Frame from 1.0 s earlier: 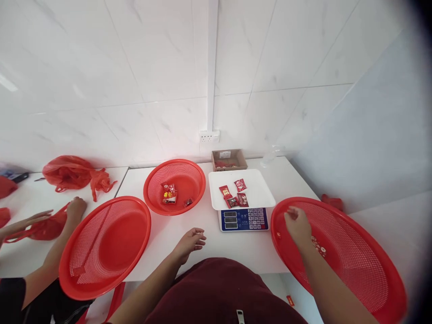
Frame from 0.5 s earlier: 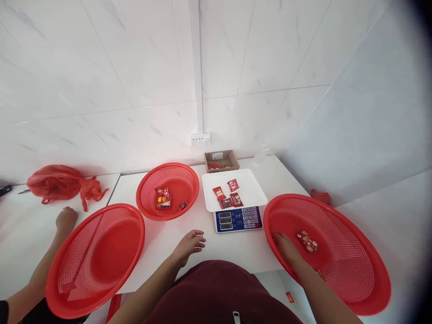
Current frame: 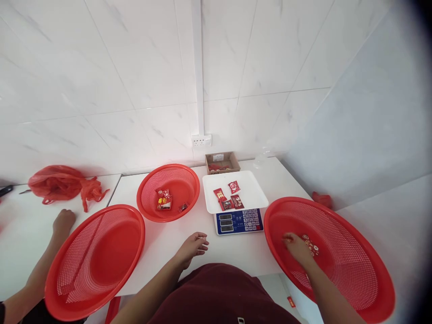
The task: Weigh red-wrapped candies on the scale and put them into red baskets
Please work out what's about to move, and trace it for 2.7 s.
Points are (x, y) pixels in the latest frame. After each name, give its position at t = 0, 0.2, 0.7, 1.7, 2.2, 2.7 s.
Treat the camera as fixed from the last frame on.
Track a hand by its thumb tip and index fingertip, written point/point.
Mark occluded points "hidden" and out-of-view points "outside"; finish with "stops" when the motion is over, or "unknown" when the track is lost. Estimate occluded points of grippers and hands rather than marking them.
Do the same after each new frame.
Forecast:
small orange-red candy: hidden (278, 216) (266, 207) (245, 191) stops
left hand: (208, 238)/(207, 238) (206, 238)/(205, 238) (204, 237)/(202, 237) (200, 236)/(199, 237) stops

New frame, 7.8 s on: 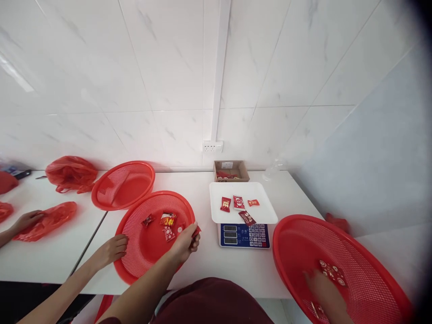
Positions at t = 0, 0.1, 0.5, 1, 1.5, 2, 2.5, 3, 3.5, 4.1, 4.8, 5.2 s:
red mesh basket: (155, 238) (147, 245) (102, 242) stops
dark red candy: (247, 218) (247, 218) (245, 215) (250, 217) (228, 255) (231, 263) (232, 267) (235, 256) (232, 256) (233, 260) (233, 266) (239, 273)
red candy with dark print: (196, 232) (197, 240) (208, 241) (206, 242) (218, 247) (222, 251) (223, 249) (224, 243) (222, 243) (223, 245) (225, 251) (232, 255)
left hand: (203, 227)/(205, 227) (203, 232)/(206, 230) (212, 241)/(212, 240) (213, 241)/(209, 228) (227, 249)/(224, 259) (229, 250)/(225, 264) (230, 247)/(228, 261) (225, 239)/(225, 248) (230, 248)/(229, 248) (232, 250)/(229, 251) (233, 258)/(229, 255) (237, 261)/(231, 259)
right hand: (306, 262)/(299, 261) (300, 250)/(292, 247) (245, 215)/(249, 215) (248, 219)/(248, 220) (222, 257)/(228, 266) (223, 261)/(227, 280) (231, 252)/(232, 272) (237, 247)/(232, 258) (233, 250)/(230, 256) (234, 252)/(233, 263) (232, 251)/(232, 261) (236, 254)/(236, 264)

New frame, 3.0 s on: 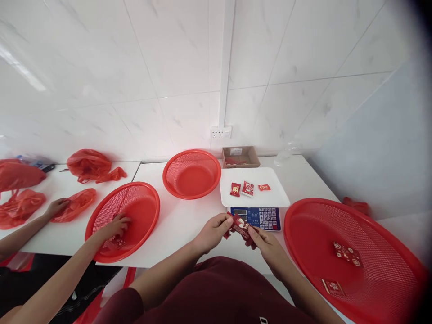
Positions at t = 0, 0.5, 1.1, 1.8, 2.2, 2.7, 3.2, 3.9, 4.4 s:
dark red candy: (246, 233) (243, 234) (244, 237) (244, 242) (249, 248) (245, 247) (243, 247) (248, 241) (263, 209)
red candy with dark print: (234, 222) (232, 223) (234, 224) (236, 231) (242, 234) (238, 232) (237, 232) (244, 228) (263, 200)
left hand: (235, 219)/(235, 227) (241, 226)/(240, 228) (243, 228)/(239, 230) (244, 235)/(239, 234) (247, 239)/(241, 237) (241, 236)/(240, 237) (238, 234)/(238, 237) (241, 234)/(249, 220) (218, 211)/(214, 195)
right hand: (247, 226)/(242, 236) (244, 229)/(240, 235) (245, 230)/(244, 241) (243, 229)/(243, 239) (247, 231)/(246, 241) (242, 232)/(242, 240) (240, 232)/(240, 240) (245, 222)/(240, 225) (262, 198)/(260, 198)

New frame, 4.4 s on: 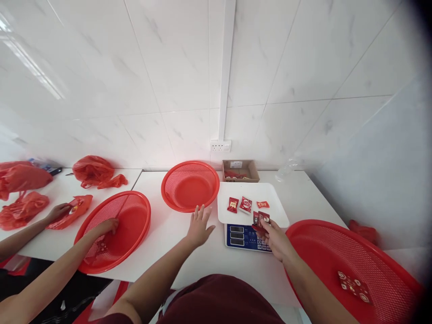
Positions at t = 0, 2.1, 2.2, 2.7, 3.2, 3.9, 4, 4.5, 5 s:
red mesh basket: (190, 186) (190, 186) (190, 186) (180, 188) (185, 203) stops
red candy with gold label: (233, 205) (241, 203) (227, 202) (174, 198) (174, 198) hidden hidden hidden hidden
red and white candy: (246, 205) (246, 205) (246, 205) (246, 205) (239, 200) (174, 206) stops
dark red candy: (260, 229) (258, 213) (258, 213) (258, 213) (258, 213) hidden hidden hidden (239, 205)
red candy with dark print: (261, 218) (254, 201) (254, 201) (254, 201) (254, 201) (253, 199) (251, 198) (246, 197) (236, 196)
left hand: (214, 227)/(211, 210) (233, 210)/(238, 206) (226, 204)/(232, 200) (192, 212)/(191, 205) (190, 236)/(193, 229) (191, 239)/(194, 232) stops

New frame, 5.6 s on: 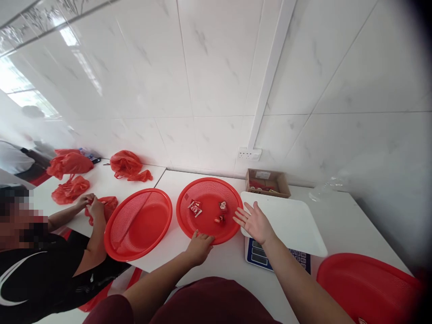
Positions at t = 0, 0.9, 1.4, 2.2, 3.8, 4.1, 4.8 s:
large red mesh basket: (368, 291) outside outside (346, 217) hidden outside outside
left hand: (211, 247)/(216, 240) (220, 221)/(218, 207) (222, 229)/(222, 215) (218, 232)/(219, 218) (229, 236)/(229, 220) (224, 237)/(223, 221) (211, 242)/(210, 226)
right hand: (255, 201)/(244, 202) outside outside (367, 247)/(389, 275) unknown

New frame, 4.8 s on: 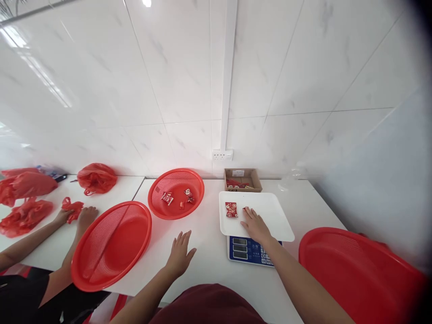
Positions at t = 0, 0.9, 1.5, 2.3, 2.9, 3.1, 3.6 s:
square red patterned packet: (232, 210) (240, 216) (227, 233) (241, 250) (240, 242) (239, 245) (228, 242)
left hand: (193, 249)/(191, 232) (197, 250)/(194, 233) (232, 232)/(235, 232) (241, 255)/(242, 269) (237, 250)/(242, 262) (239, 252)/(242, 257) (232, 234)/(232, 238)
right hand: (243, 221)/(242, 210) (238, 225)/(235, 214) (228, 246)/(225, 226) (245, 230)/(247, 246) (245, 231)/(244, 246) (239, 236)/(243, 251) (231, 249)/(229, 256)

